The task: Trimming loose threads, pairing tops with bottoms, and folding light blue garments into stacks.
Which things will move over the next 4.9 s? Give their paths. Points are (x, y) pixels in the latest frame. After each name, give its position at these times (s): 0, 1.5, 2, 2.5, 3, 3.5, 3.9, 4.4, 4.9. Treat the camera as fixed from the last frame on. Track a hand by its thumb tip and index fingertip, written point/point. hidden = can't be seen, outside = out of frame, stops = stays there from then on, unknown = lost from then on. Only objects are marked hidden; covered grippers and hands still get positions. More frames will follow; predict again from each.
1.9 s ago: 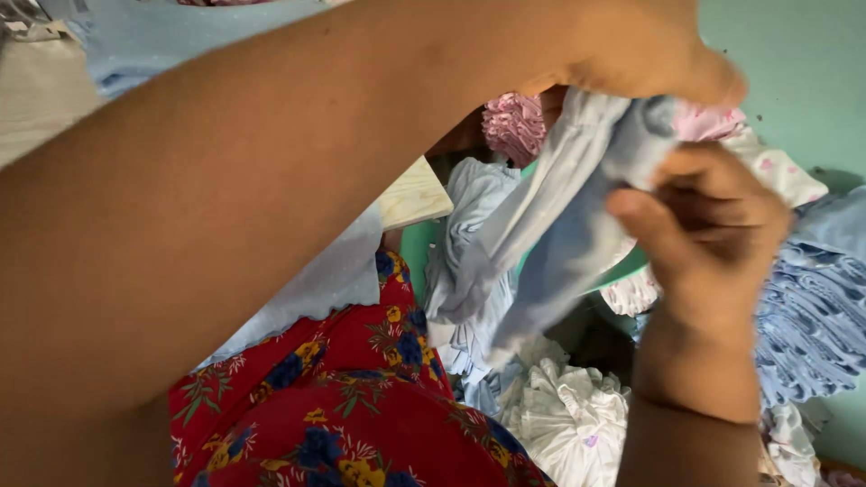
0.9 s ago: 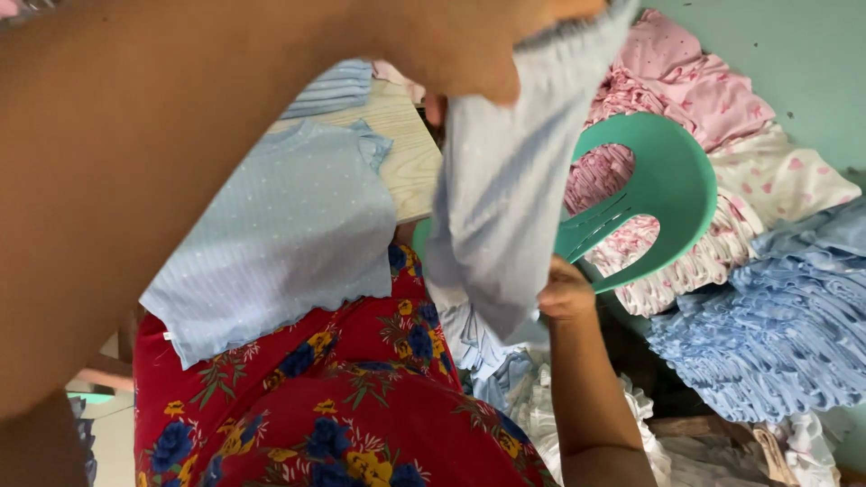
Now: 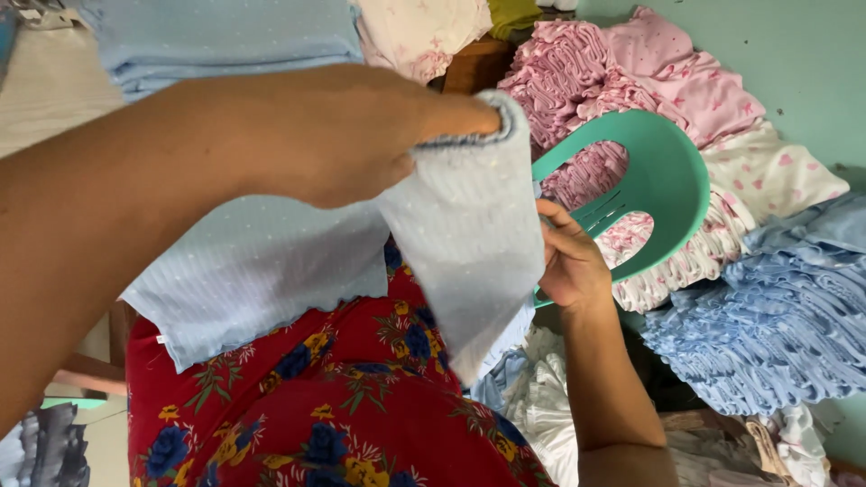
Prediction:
light blue dotted pants: (474, 237) (513, 243) (519, 219) (356, 255) (226, 348) (272, 361) (292, 356) (288, 341) (277, 352)
left hand: (378, 145)/(429, 161) (478, 172)/(559, 117) (472, 127)/(540, 156) (160, 299)/(217, 214) (25, 388)/(47, 317) (107, 428)/(108, 381) (256, 327)/(263, 318) (238, 306)/(229, 310) (120, 386)/(98, 389)
right hand: (540, 226)/(535, 208) (587, 254)/(585, 237) (602, 241)/(605, 233) (440, 188)/(433, 172) (439, 303)/(446, 320) (428, 300)/(434, 320) (443, 290)/(449, 289) (458, 266)/(463, 282) (436, 284)/(443, 291)

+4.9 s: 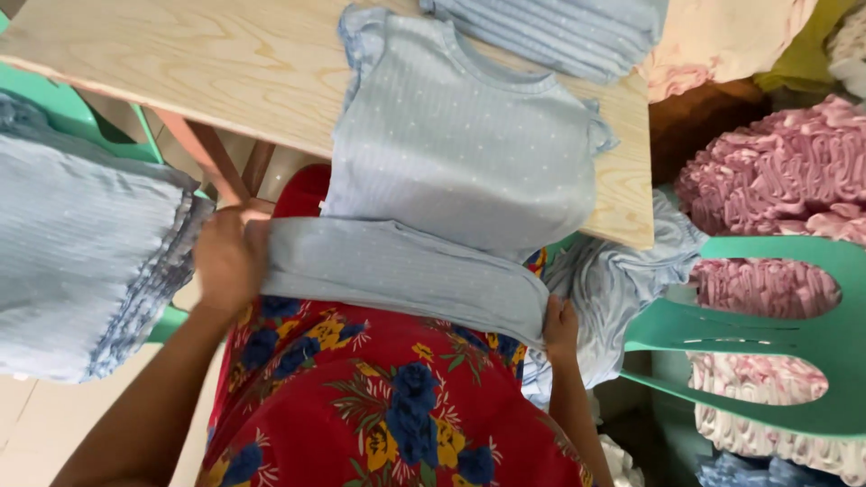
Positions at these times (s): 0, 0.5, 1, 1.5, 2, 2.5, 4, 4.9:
light blue dotted pants: (395, 271) (404, 274) (507, 231) (565, 143) (568, 142) (582, 142) (472, 133) hidden
light blue ruffle-sleeved top: (463, 146) (463, 146) (463, 146) (463, 146) (463, 146) (463, 146) (454, 191) (494, 107)
left hand: (277, 225)/(258, 215) (266, 234)/(247, 243) (273, 126)/(308, 108) (388, 90)/(414, 52) (439, 85)/(452, 53) (592, 209)/(625, 125) (334, 211)/(328, 184) (366, 30)/outside
right hand: (554, 297)/(553, 306) (582, 289)/(580, 300) (830, 247)/(831, 236) (810, 160)/(811, 182) (792, 171)/(791, 195) outside/(864, 104) (528, 265)/(541, 240) (662, 153)/(651, 143)

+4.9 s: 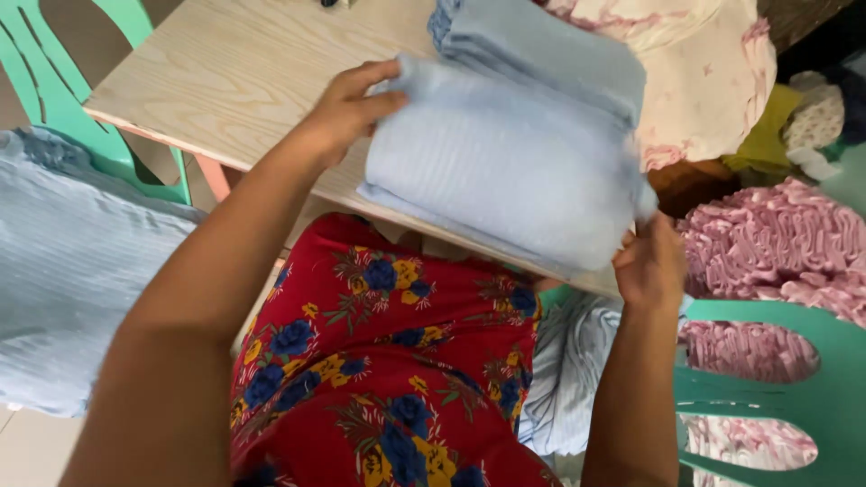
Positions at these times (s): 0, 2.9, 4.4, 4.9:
light blue ruffle-sleeved top: (501, 169) (539, 109) stops
light blue ruffle-sleeved top: (68, 264) outside (450, 140) (561, 139)
left hand: (402, 104)/(404, 77) outside/(2, 237) outside unknown
right hand: (645, 213)/(636, 205) (640, 250)/(644, 243) (738, 177)/(746, 210) outside

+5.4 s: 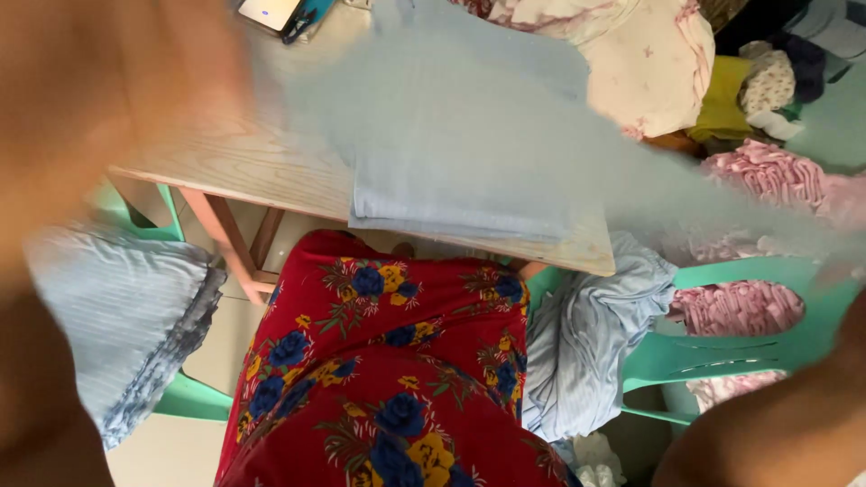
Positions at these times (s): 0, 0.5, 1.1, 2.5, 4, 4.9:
light blue ruffle-sleeved top: (487, 115) (445, 243) (455, 217) (463, 205) (413, 183) (366, 176)
dark-handled thread snips: (298, 26) (298, 26) (298, 26) (298, 26) (298, 26) (337, 62)
left hand: (129, 377)/(171, 330) (369, 158)/(365, 163) (403, 125)/(389, 114) (343, 148)/(337, 163) (315, 146)/(316, 143) (311, 136)/(310, 141)
right hand: (775, 370)/(753, 358) (571, 247)/(576, 245) (613, 171)/(618, 166) (581, 177)/(582, 171) (365, 73)/(355, 66) (322, 54)/(313, 25)

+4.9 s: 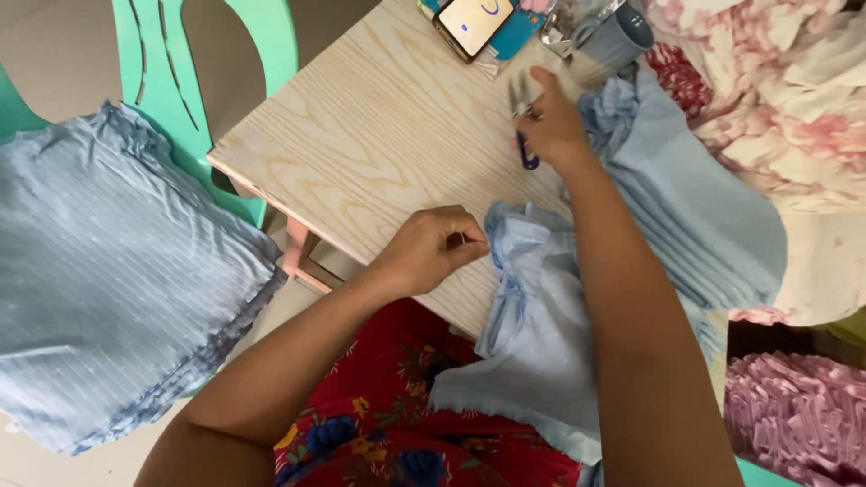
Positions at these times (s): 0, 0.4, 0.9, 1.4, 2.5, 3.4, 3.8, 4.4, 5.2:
light blue ruffle-sleeved top: (541, 338) (585, 355) (582, 358) (573, 358) (566, 360) (584, 351) (588, 348) (595, 352) (601, 350)
dark-handled thread snips: (524, 124) (565, 244) (552, 267) (564, 254) (558, 251) (722, 416) (710, 405) (754, 486) (730, 427)
left hand: (489, 248)/(485, 252) (492, 244)/(492, 244) (495, 243)/(496, 245) (499, 283)/(473, 304) (505, 294)/(495, 295) (538, 348)/(530, 347) (542, 361)/(572, 334) (560, 292)/(561, 298) (593, 354)/(599, 298)
right hand: (519, 118)/(525, 79) (555, 263)/(540, 228) (535, 277)/(516, 256) (532, 287)/(531, 239) (537, 278)/(534, 250) (700, 398)/(711, 387) (698, 398)/(701, 389) (724, 469)/(743, 442) (722, 420)/(733, 395)

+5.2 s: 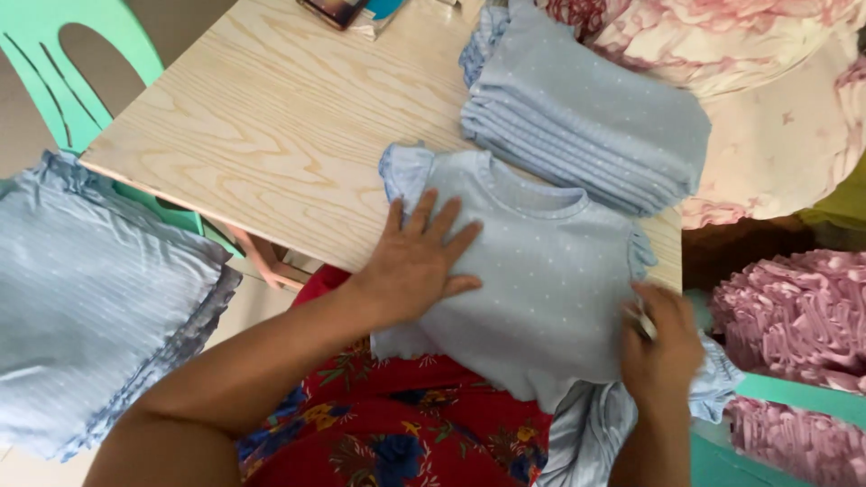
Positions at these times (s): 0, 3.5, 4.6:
light blue ruffle-sleeved top: (521, 277) (487, 269) (487, 269)
right hand: (632, 315)/(637, 287) outside outside

